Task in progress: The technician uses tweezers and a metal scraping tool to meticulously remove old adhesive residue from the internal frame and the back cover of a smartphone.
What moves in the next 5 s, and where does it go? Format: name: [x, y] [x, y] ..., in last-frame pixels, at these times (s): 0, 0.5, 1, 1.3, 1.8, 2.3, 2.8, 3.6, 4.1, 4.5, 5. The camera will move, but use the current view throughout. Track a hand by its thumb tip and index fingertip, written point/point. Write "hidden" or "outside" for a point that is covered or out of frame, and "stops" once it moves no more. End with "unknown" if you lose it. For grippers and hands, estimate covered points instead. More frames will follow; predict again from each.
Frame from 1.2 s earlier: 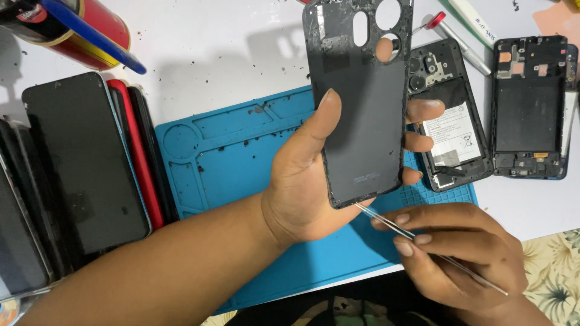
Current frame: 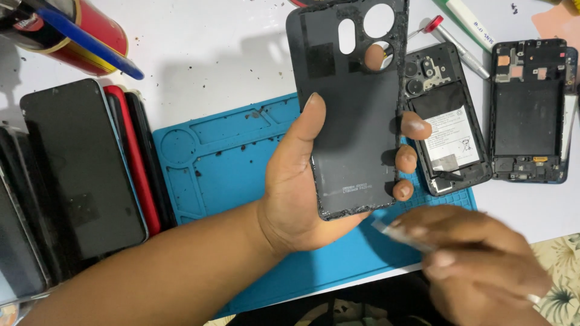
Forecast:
black phone back cover: [352, 110] [363, 115] [370, 113] [361, 112] [371, 122] stops
metal tweezers: [435, 251] [414, 259] [401, 254] [394, 257] [414, 270] [399, 270] [401, 272] [399, 264] [405, 275] [398, 259] [400, 268]
left hand: [316, 97]/[383, 60] [326, 108]/[398, 66] [334, 112]/[418, 106] [322, 109]/[396, 69] [326, 116]/[406, 89] [334, 120]/[408, 75] [338, 127]/[414, 83] [338, 128]/[414, 85] [335, 129]/[422, 102] [331, 124]/[406, 85] [333, 124]/[408, 81]
right hand: [436, 264]/[428, 260] [387, 263]/[384, 253] [443, 310]/[374, 253] [442, 308]/[366, 256] [403, 293]/[399, 268] [383, 290]/[374, 262] [386, 277]/[381, 266] [400, 288]/[375, 256] [388, 293]/[383, 263] [407, 288]/[376, 249] [382, 273]/[377, 263]

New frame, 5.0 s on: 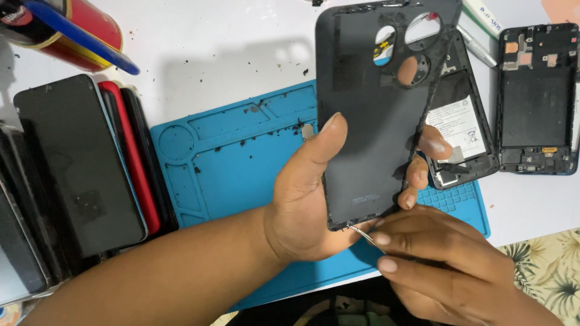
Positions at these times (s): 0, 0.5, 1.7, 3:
left hand: [335, 118]/[412, 72] [344, 120]/[428, 121] [341, 116]/[426, 107] [329, 114]/[406, 76]
right hand: [386, 271]/[381, 260] [457, 316]/[375, 261] [443, 308]/[374, 264] [372, 266]/[364, 246]

